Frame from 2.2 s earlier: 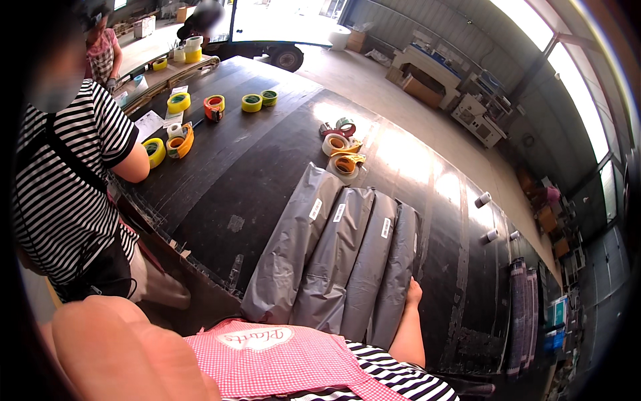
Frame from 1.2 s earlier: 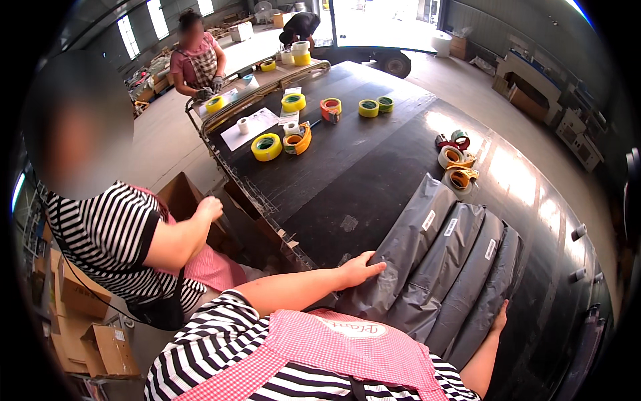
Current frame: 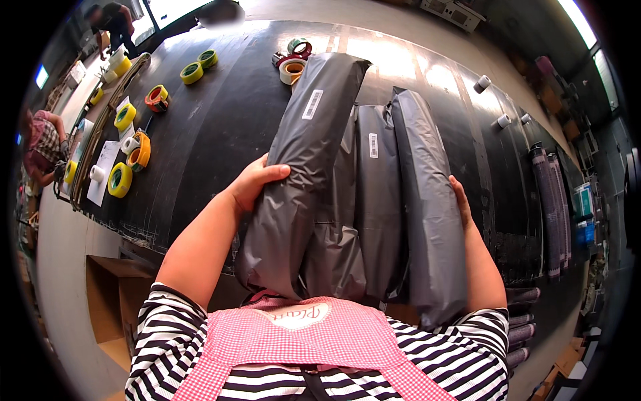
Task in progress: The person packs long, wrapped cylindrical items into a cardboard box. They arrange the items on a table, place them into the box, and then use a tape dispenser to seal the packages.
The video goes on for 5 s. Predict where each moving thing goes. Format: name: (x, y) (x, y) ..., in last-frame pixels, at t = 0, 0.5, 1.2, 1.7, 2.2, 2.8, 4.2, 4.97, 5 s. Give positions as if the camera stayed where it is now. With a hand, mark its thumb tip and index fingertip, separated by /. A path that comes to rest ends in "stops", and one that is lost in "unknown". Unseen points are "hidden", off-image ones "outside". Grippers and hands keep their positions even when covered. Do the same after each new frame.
long gray plastic-wrapped package: (297, 170) (339, 187) (333, 173) (131, 167) hidden (77, 359) (125, 361) (140, 363) (140, 362)
long gray plastic-wrapped package: (431, 200) (398, 198) (395, 164) (160, 132) hidden (66, 305) (118, 336) stops
long gray plastic-wrapped package: (335, 216) (312, 202) (283, 186) (65, 239) hidden hidden hidden hidden hidden
metal cart with T-handle: hidden hidden (147, 350) (147, 350) (147, 350) (147, 350) (147, 350) outside outside
left hand: (291, 169)/(296, 158) (326, 171)/(307, 162) (307, 179)/(282, 167) (103, 258)/(92, 217) unknown
right hand: (449, 180)/(427, 182) (424, 182)/(398, 184) (440, 163)/(412, 155) (222, 99)/(219, 104) unknown

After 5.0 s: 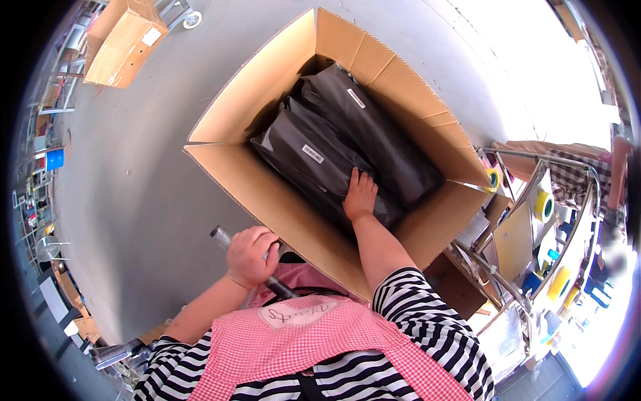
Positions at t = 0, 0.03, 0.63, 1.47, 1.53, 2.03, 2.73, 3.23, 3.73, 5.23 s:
long gray plastic-wrapped package: (316, 170) (317, 171) (158, 161) stops
large open cardboard box: (335, 155) (335, 155) (345, 155) (321, 141) (311, 141) (231, 143) (164, 151) (163, 156) (154, 169) (105, 198)
metal cart with T-handle: (252, 263) (251, 261) (265, 235) (228, 184) (218, 179) (151, 162) (225, 163) (223, 169) (215, 177) (154, 191)
left hand: (274, 247)/(275, 239) (274, 247)/(275, 239) (275, 232)/(271, 232) (231, 175)/(228, 177) (217, 171)/(215, 173) (151, 165)/(141, 153) (181, 208)/(186, 210) (189, 223)/(192, 221) (181, 216)/(186, 215) (270, 284)/(267, 280)
right hand: (339, 201)/(355, 169) (339, 203)/(355, 170) (383, 244)/(394, 219) (391, 307)/(406, 293) (376, 310)/(390, 297) (314, 285)/(328, 266) (210, 154)/(213, 141) (217, 155)/(220, 142) (216, 167)/(225, 156) (233, 174)/(232, 161)

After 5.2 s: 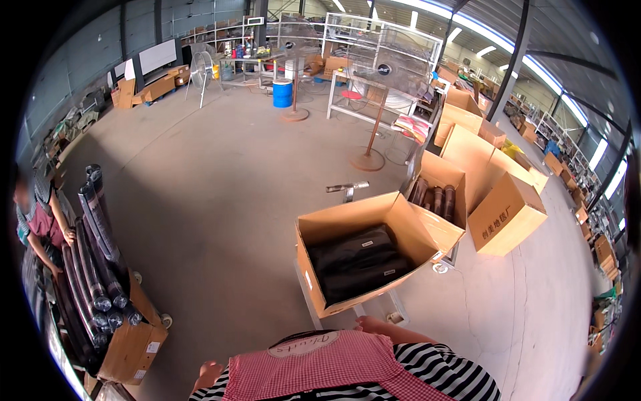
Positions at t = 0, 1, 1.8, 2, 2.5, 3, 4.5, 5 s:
left hand: (217, 377)/(217, 371) (248, 393)/(246, 390) (254, 322)/(254, 318) (254, 289)/(254, 285) (229, 365)/(229, 362) outside (124, 396)/(118, 394) (114, 369)/(112, 370)
right hand: (345, 328)/(350, 319) (323, 299)/(321, 291) (312, 313)/(313, 304) (321, 314)/(325, 306) (307, 312)/(312, 307) (246, 303)/(243, 296) (122, 276)/(123, 272) (117, 313)/(113, 308)

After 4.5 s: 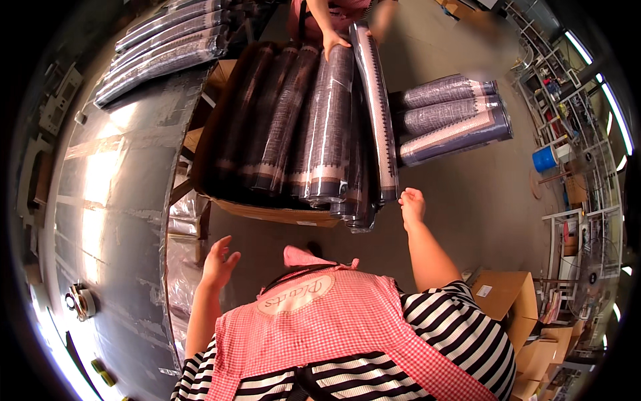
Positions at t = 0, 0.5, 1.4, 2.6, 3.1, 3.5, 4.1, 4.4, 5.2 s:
rolled mat in clear plastic: (303, 130) (303, 130) (280, 107) (256, 142) (186, 113) (94, 214) (108, 241) (101, 237) (82, 218)
rolled mat in clear plastic: (359, 150) (359, 150) (323, 119) (314, 154) (272, 101) (151, 167) (160, 182) (144, 180) (114, 168)
left hand: (239, 257)/(230, 239) (262, 216)/(254, 203) (279, 179)/(263, 155) (266, 178)/(271, 172) (215, 221)/(240, 190) (147, 241)/(178, 203) (163, 265)/(183, 242) (158, 263)/(180, 233) (107, 222)/(130, 187)
right hand: (403, 192)/(405, 189) (352, 202)/(354, 193) (310, 174)/(342, 159) (327, 197)/(317, 203) (289, 220)/(298, 174) (222, 207)/(215, 173) (253, 194)/(241, 216) (218, 198)/(207, 177) (144, 144)/(155, 139)

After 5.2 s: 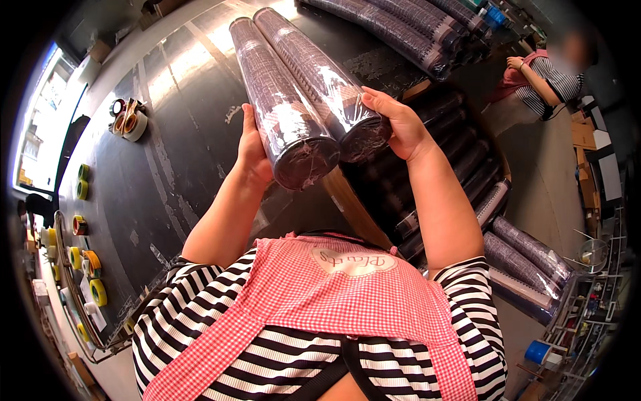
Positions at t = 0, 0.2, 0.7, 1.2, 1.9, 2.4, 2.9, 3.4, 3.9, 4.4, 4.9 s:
rolled mat in clear plastic: (275, 100) (269, 97) (268, 100) (262, 102) (278, 96) (284, 103) stops
left hand: (246, 105)/(298, 102) (240, 100)/(294, 98) (240, 105)/(290, 106) (233, 109)/(286, 109) (264, 124)/(305, 122) (284, 150)/(313, 157) (282, 151)/(308, 157) stops
right hand: (366, 96)/(358, 92) (361, 91)/(352, 88) (356, 90)/(352, 89) (345, 115)/(348, 90) (352, 138)/(360, 115) (353, 175)/(371, 138) (349, 176)/(369, 137) stops

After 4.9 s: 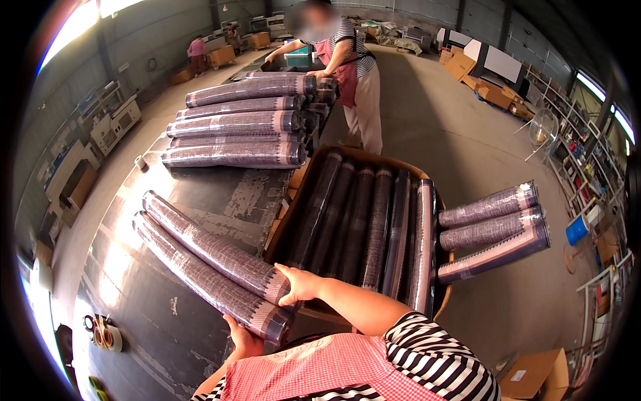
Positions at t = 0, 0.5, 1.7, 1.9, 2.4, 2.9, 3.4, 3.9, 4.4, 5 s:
rolled mat in clear plastic: (202, 278) (203, 277) hidden hidden (202, 278) (202, 277) (201, 280) (203, 281) (193, 288) (201, 283)
rolled mat in clear plastic: (215, 250) (215, 249) (214, 250) (214, 250) (214, 250) (215, 249) (217, 252) (220, 253) (223, 252) (228, 250)
right hand: (283, 305)/(278, 263) (283, 305)/(278, 263) (284, 304)/(278, 262) (284, 304)/(279, 263) (284, 305)/(278, 263) (284, 304)/(278, 262) (281, 305)/(277, 264) (278, 304)/(275, 263) (268, 310)/(266, 269) (269, 306)/(268, 266)

